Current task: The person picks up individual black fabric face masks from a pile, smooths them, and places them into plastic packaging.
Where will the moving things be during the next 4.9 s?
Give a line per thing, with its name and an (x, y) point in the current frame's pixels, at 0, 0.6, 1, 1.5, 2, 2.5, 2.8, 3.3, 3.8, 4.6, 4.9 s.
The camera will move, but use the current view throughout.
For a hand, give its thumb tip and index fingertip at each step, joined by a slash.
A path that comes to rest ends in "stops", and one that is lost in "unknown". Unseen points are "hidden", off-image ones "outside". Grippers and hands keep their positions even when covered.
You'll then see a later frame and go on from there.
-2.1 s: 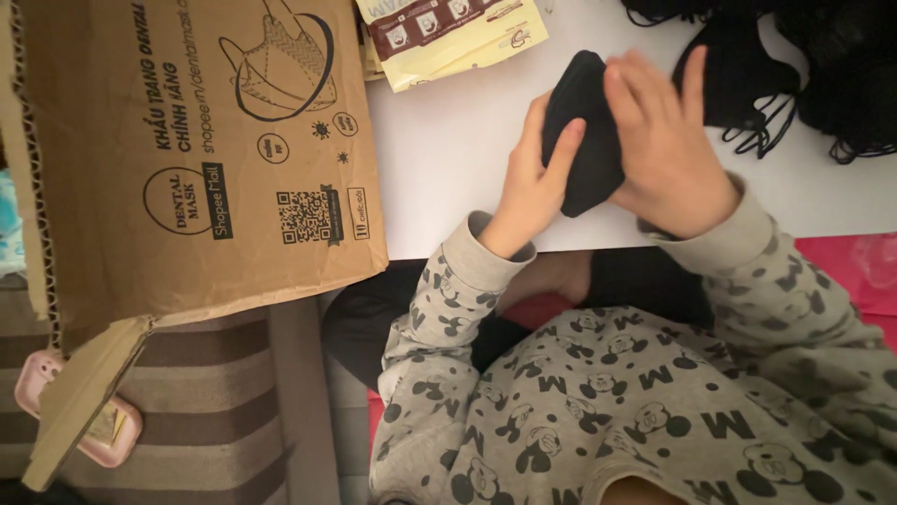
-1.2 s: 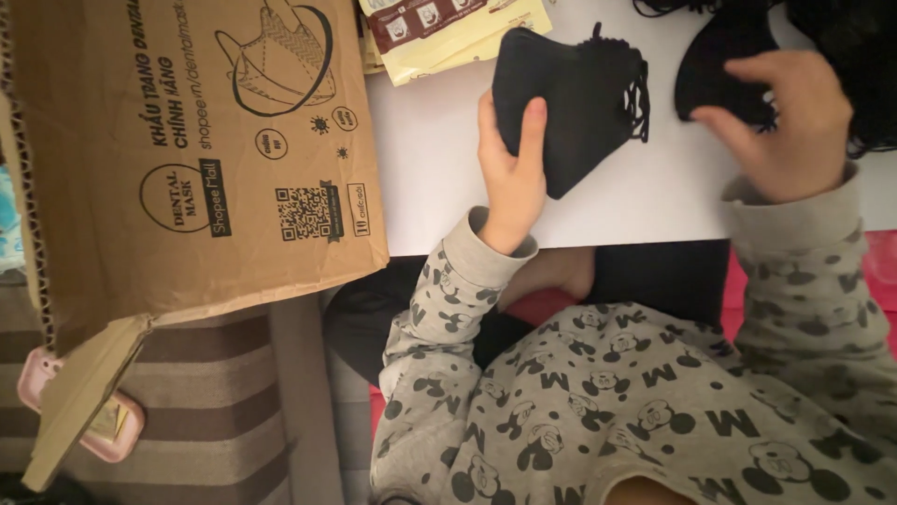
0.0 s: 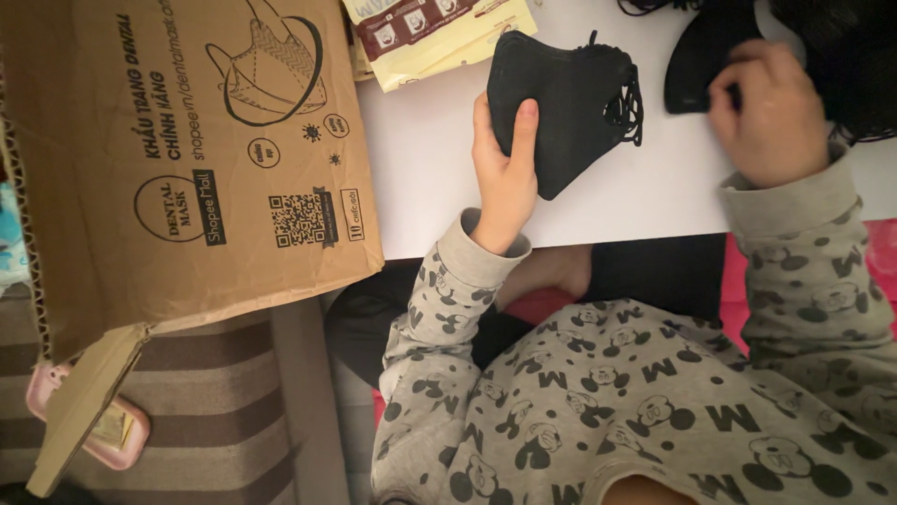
stack of black face masks: (563, 109) (535, 105) (545, 119) (577, 115) (568, 125) (569, 122) (571, 109) (558, 108) (574, 105) (578, 127) (575, 123)
black fabric face mask: (704, 59) (572, 123) (554, 120) hidden hidden hidden hidden hidden hidden hidden hidden
black fabric face mask: hidden (709, 63) (709, 63) (709, 63) (709, 63) (709, 63) (709, 63) (714, 60) (579, 110) hidden hidden
left hand: (525, 106)/(516, 85) (545, 115)/(536, 91) (508, 103)/(529, 83) (548, 112)/(538, 84) (572, 122)/(556, 90) (575, 128)/(555, 90) (546, 111)/(522, 82) (534, 105)/(514, 80) (532, 105)/(536, 87) (577, 127)/(566, 96) (584, 136)/(559, 93)
right hand: (726, 84)/(727, 81) (610, 169)/(615, 169) (578, 156)/(597, 168) (580, 201)/(607, 96) (547, 151)/(571, 65) (526, 169)/(554, 70) (604, 180)/(656, 40) (698, 96)/(702, 106) (564, 176)/(572, 177) (557, 190)/(603, 69) (547, 147)/(595, 82)

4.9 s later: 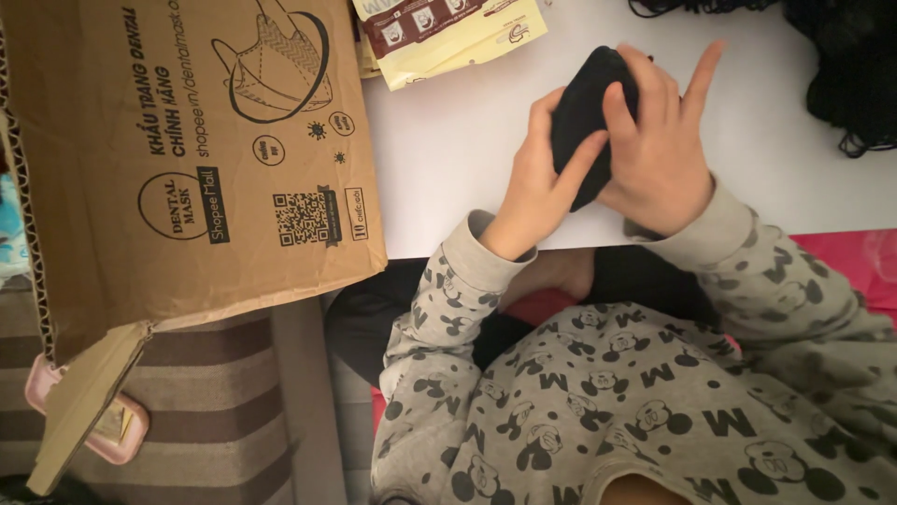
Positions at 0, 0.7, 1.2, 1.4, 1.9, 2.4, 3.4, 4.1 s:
stack of black face masks: (586, 123) (599, 131) (594, 133) (613, 131) (610, 126) (627, 151) (594, 121) (622, 93)
left hand: (595, 137)/(570, 93) (594, 137)/(588, 72) (606, 144)/(562, 65) (598, 134)/(540, 57) (596, 138)/(549, 66) (619, 161)/(582, 71) (574, 132)/(518, 60) (498, 94)/(464, 42)
right hand: (556, 148)/(608, 83) (600, 120)/(583, 97) (575, 166)/(606, 82) (619, 201)/(703, 18) (613, 150)/(635, 44) (625, 179)/(602, 70) (623, 150)/(620, 101) (625, 109)/(623, 79)

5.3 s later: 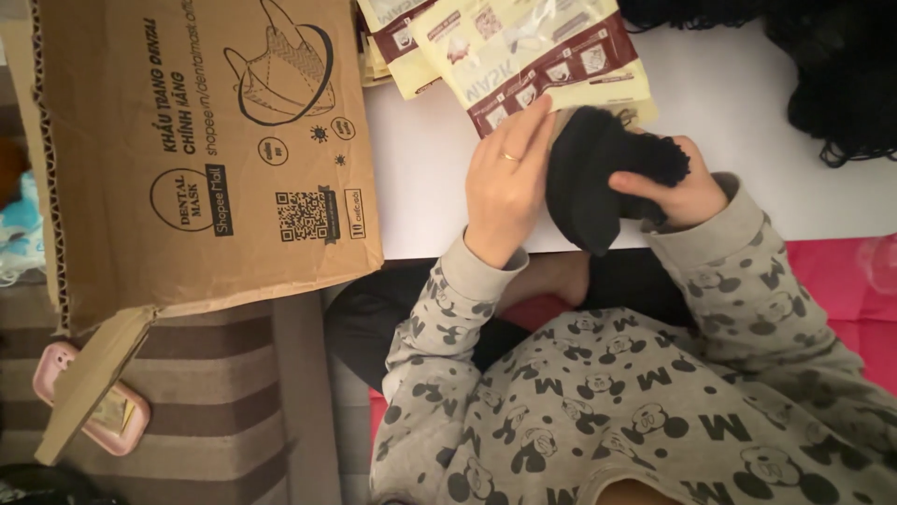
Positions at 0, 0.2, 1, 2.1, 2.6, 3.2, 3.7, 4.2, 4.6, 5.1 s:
stack of black face masks: (603, 174) (600, 180) (617, 164) (610, 98) (605, 107) (627, 129) (585, 148) (682, 86) (589, 157) (596, 182)
cream and brown plastic mask pouch: (533, 53) (540, 47) (560, 70) (579, 81) (598, 103) (649, 125) (629, 118) (682, 97) (609, 167) (604, 207)
left hand: (542, 133)/(554, 111) (543, 136)/(564, 108) (589, 149)/(548, 87) (623, 141)/(588, 114) (607, 148)/(571, 112) (536, 127)/(523, 87) (559, 165)/(551, 124) (568, 150)/(519, 108) (632, 192)/(629, 164) (635, 226)/(605, 202)
right hand: (611, 183)/(612, 163) (599, 186)/(605, 168) (591, 150)/(621, 131) (594, 125)/(623, 121) (609, 145)/(624, 107) (790, 141)/(777, 107) (786, 137)/(795, 72) (740, 112)/(727, 66) (664, 193)/(635, 136) (648, 225)/(616, 188)

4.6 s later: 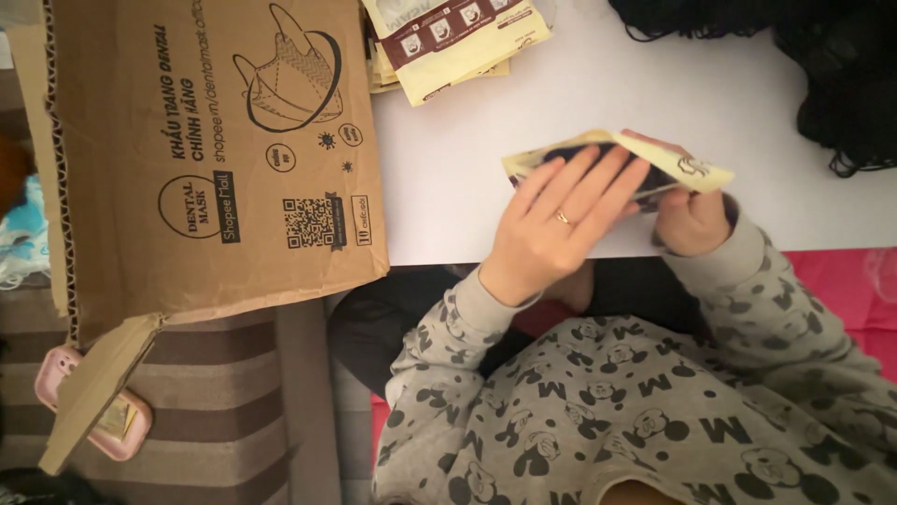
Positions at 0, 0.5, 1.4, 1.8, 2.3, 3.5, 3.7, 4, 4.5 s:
stack of black face masks: (596, 161) (603, 186) (618, 234) (613, 238) hidden (669, 218) (669, 198) (602, 203) hidden
cream and brown plastic mask pouch: (617, 171) (613, 212) (633, 201) (628, 204) (628, 221) (688, 172) (704, 148) (608, 162) (44, 173)
left hand: (640, 196)/(638, 168) (644, 231)/(614, 206) (588, 200)/(579, 189) (568, 178)/(532, 153) (601, 207)/(607, 194) (654, 219)/(640, 169) (670, 230)/(642, 158) (583, 231)/(553, 203) (95, 298)/(47, 216)
right hand: (672, 197)/(642, 140) (656, 230)/(624, 192) (698, 174)/(671, 160) (695, 163)/(674, 151) (685, 204)/(662, 188) (667, 255)/(676, 177) (662, 233)/(670, 191) (691, 226)/(676, 162) (686, 173)/(656, 155)

